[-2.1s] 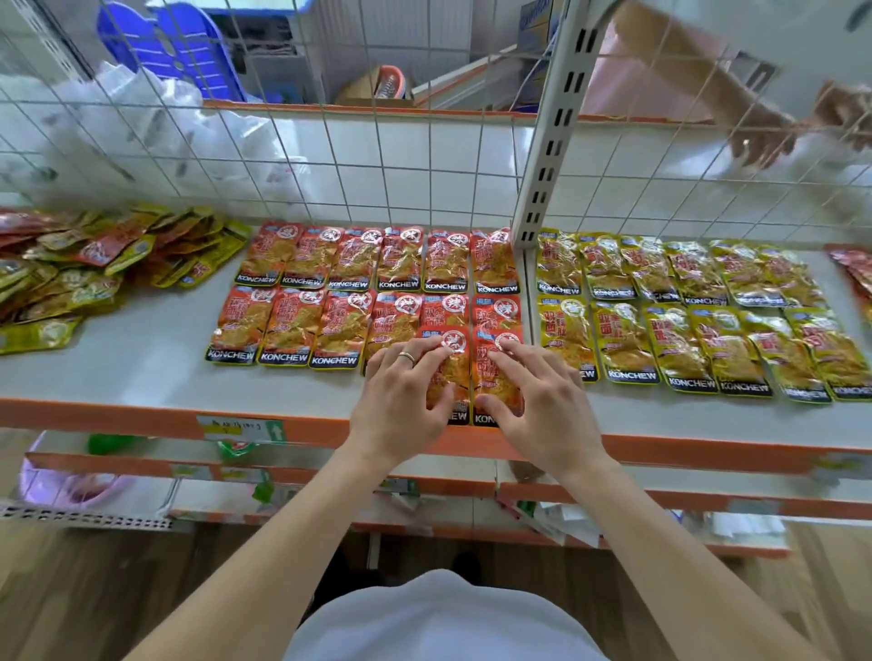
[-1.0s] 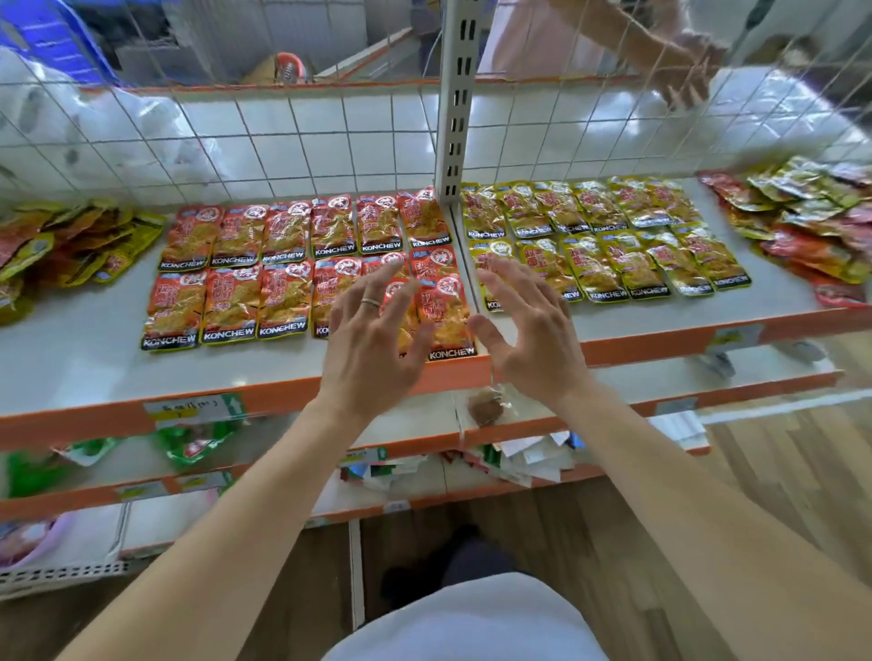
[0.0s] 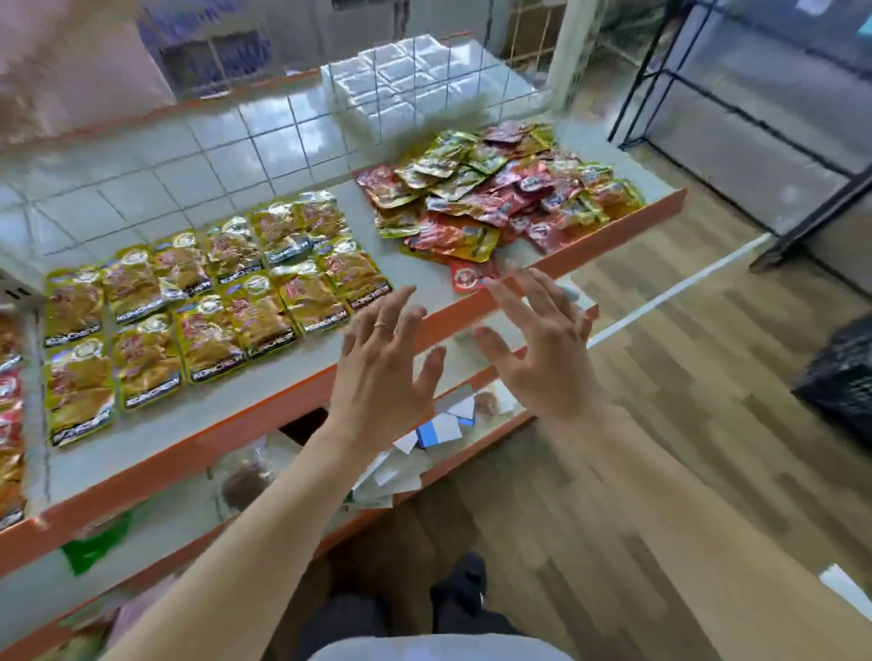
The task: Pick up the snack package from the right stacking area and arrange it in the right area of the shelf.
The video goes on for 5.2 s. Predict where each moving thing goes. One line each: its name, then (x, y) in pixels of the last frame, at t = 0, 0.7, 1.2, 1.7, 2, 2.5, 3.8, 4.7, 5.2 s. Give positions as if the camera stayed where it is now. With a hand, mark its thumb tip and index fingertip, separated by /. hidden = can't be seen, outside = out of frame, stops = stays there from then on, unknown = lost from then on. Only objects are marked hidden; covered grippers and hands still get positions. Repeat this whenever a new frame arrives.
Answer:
red KONCHEW snack packet: hidden hidden (581, 206) (581, 202) (560, 183) (385, 234) (142, 348) (121, 408) (140, 433)
red KONCHEW snack packet: hidden hidden hidden (601, 187) (597, 174) (480, 191) (270, 296) (246, 360) (253, 378)
left hand: (438, 347)/(421, 317) (516, 236)/(503, 202) (573, 214)/(555, 192) (577, 216)/(557, 215) (562, 184)/(553, 186) (384, 236)/(376, 234) (105, 388)/(127, 341) (116, 402)/(130, 407) (123, 415)/(112, 413)
right hand: (476, 321)/(486, 279) (545, 234)/(561, 185) (599, 199)/(591, 162) (601, 200)/(587, 178) (600, 177)/(596, 170) (472, 193)/(465, 187) (265, 278)/(232, 286) (249, 345)/(245, 346) (258, 361)/(254, 357)

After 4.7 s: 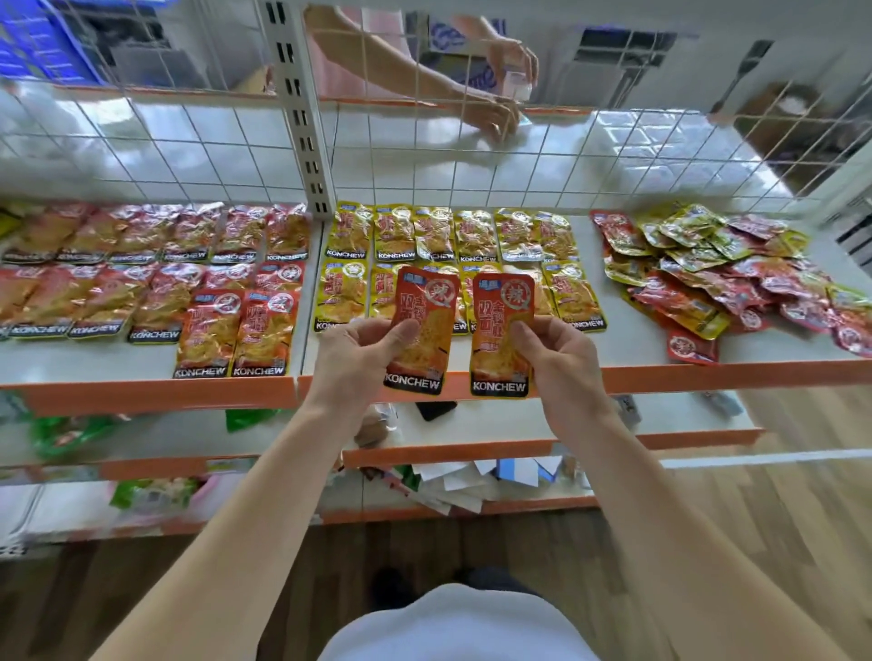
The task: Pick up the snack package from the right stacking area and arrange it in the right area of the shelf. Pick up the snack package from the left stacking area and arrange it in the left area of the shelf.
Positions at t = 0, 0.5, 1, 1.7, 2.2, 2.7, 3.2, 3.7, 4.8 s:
red KONCHEW snack packet: (421, 330) (425, 355) (293, 377) outside (54, 327) (95, 335) stops
red KONCHEW snack packet: (501, 334) (506, 351) (386, 371) (115, 403) (146, 325) (165, 336) (149, 336) stops
left hand: (424, 324)/(416, 331) (430, 336)/(403, 330) (289, 370)/(280, 358) outside (43, 327)/(34, 309) (87, 344)/(53, 324) (104, 354)/(118, 311) (107, 354)/(121, 312) outside
right hand: (513, 323)/(507, 322) (521, 340)/(515, 335) (406, 363)/(398, 353) (124, 399)/(121, 386) (147, 330)/(156, 312) (167, 331)/(193, 314) (122, 357)/(135, 302) (124, 355)/(137, 301) outside

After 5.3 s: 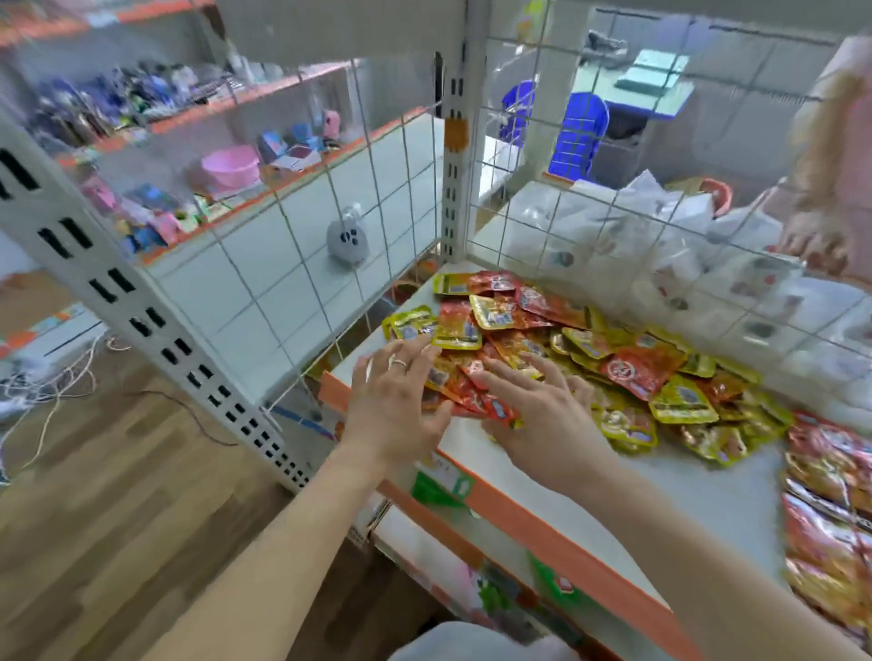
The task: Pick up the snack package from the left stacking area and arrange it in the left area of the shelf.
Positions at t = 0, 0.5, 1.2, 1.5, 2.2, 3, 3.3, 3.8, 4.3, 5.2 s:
red KONCHEW snack packet: (443, 382) (445, 390) (442, 384) (389, 381) (390, 405) (533, 410) (646, 437) outside outside (845, 628)
red KONCHEW snack packet: hidden (510, 373) (510, 373) (476, 377) (480, 368) (706, 500) (852, 577) outside outside outside
left hand: (452, 400)/(434, 345) (451, 413)/(435, 402) (425, 397)/(430, 396) (385, 399)/(382, 384) (390, 421)/(386, 404) (532, 431)/(528, 410) (634, 457)/(636, 438) outside outside (866, 636)/(827, 584)
right hand: (479, 414)/(473, 362) (481, 436)/(476, 401) (534, 387)/(521, 361) (470, 394)/(473, 372) (499, 391)/(504, 389) (731, 589)/(698, 466) (843, 629)/(834, 534) outside outside outside

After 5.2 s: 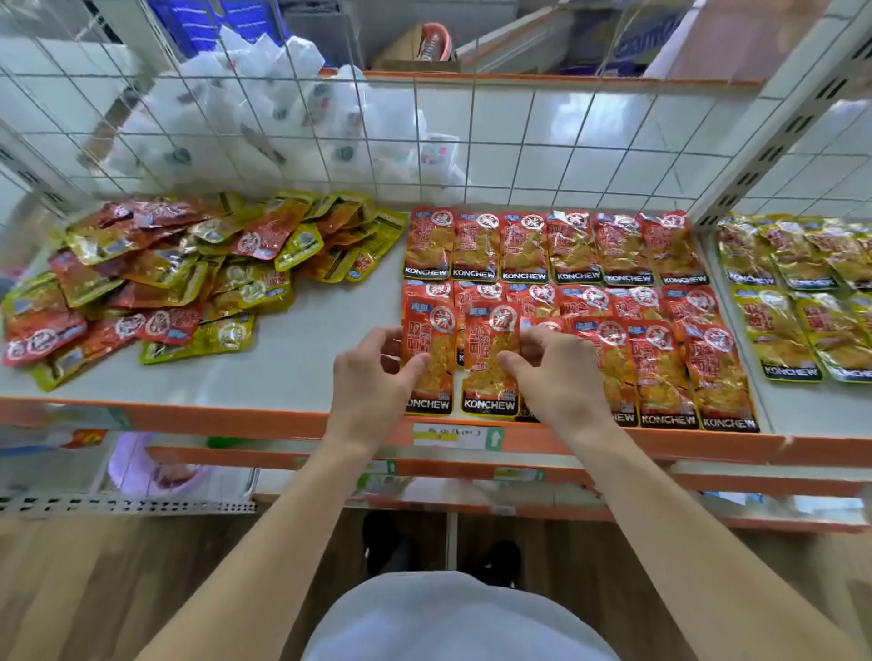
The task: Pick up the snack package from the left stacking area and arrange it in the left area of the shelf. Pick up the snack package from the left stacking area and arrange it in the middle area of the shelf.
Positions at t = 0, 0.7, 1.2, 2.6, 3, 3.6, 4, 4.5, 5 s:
yellow KONCHEW snack packet: (249, 293) (249, 293) (249, 293) (256, 304) (270, 321) (219, 296) (196, 310) (218, 313) (231, 300)
red KONCHEW snack packet: hidden hidden hidden hidden hidden (318, 261) (316, 257) (327, 322) (324, 322)
left hand: (429, 352)/(410, 332) (450, 366)/(420, 317) (393, 379)/(299, 309) (236, 341)/(243, 327) (248, 358)/(240, 301) (215, 297)/(227, 303) (192, 317)/(202, 318) (219, 321)/(220, 328) (233, 304)/(240, 298)
right hand: (500, 351)/(508, 343) (458, 385)/(460, 322) (433, 369)/(436, 310) (265, 321)/(284, 302) (308, 339)/(300, 316) (330, 277)/(335, 293) (317, 268)/(319, 280) (358, 289)/(369, 269) (305, 336)/(325, 315)

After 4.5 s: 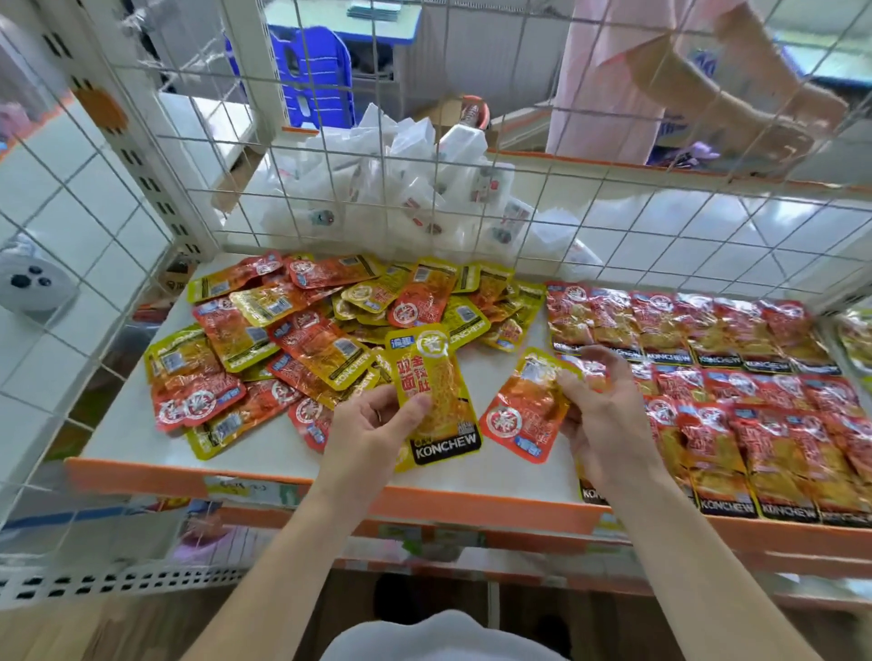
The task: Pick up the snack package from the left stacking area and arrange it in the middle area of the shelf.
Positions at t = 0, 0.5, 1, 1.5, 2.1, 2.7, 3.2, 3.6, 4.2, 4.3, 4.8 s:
yellow KONCHEW snack packet: (432, 393) (461, 381) (553, 394) (752, 465) outside outside outside outside outside outside outside
red KONCHEW snack packet: (530, 405) (608, 423) (684, 432) outside outside outside (817, 348) (814, 343) (804, 342) stops
left hand: (426, 400)/(434, 408) (456, 386)/(465, 380) (542, 403)/(543, 385) (726, 466)/(711, 445) (856, 497)/(838, 476) (845, 408)/(837, 393) outside/(850, 378) (870, 420)/outside outside/(858, 397) outside outside
right hand: (556, 371)/(570, 353) (581, 435)/(563, 405) (665, 443)/(657, 414) outside/(870, 499) outside outside (844, 352)/(846, 344) (817, 370)/(805, 330) outside/(863, 339) outside outside

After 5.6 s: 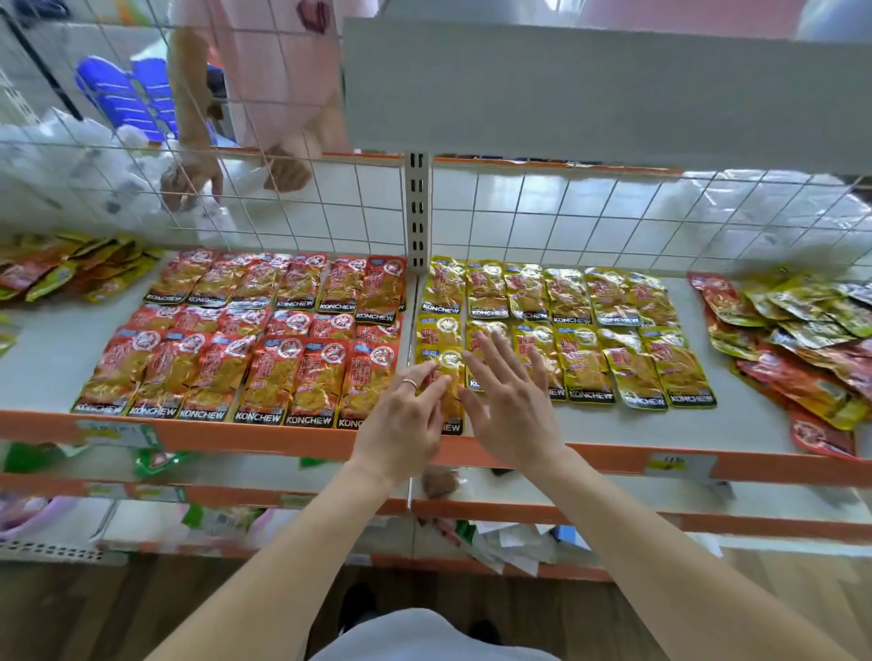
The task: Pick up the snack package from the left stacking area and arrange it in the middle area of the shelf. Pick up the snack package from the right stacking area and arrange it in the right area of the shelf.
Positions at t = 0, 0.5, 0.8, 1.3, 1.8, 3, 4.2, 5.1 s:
yellow KONCHEW snack packet: hidden hidden hidden hidden hidden (783, 296) outside (770, 395)
left hand: (438, 402)/(444, 373) (432, 403)/(440, 366) (448, 395)/(441, 361) (554, 387)/(551, 348) (731, 409)/(717, 369) (822, 319)/(798, 288) outside (758, 392)/(769, 365)
right hand: (463, 387)/(466, 353) (471, 384)/(475, 350) (477, 387)/(483, 348) (616, 400)/(636, 355) (803, 418)/(816, 378) outside outside outside

